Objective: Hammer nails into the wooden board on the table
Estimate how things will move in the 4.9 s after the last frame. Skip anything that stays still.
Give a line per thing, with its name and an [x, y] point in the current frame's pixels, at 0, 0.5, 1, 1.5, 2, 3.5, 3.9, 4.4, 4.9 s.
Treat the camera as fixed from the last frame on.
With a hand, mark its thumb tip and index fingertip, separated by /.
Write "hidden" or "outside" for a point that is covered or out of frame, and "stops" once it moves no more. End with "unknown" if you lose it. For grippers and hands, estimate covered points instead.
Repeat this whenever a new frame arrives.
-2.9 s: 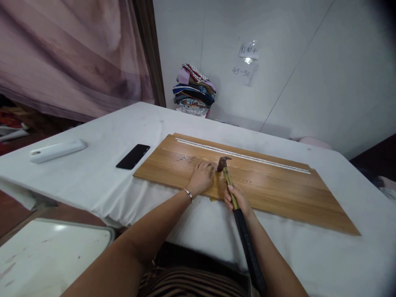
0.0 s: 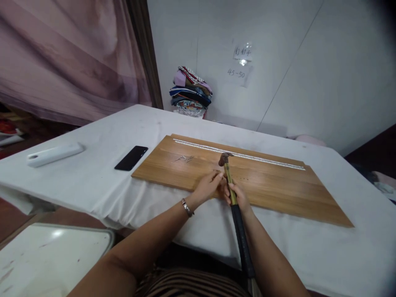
claw hammer with yellow and black handle: [235, 205] [215, 197] [173, 197] [184, 192] stops
left hand: [222, 173]/[225, 176] [230, 157]/[229, 167] [207, 165]/[207, 174] [214, 162]/[213, 174] stops
right hand: [229, 182]/[222, 177] [216, 181]/[215, 168] [270, 175]/[271, 171] [271, 179]/[273, 176] stops

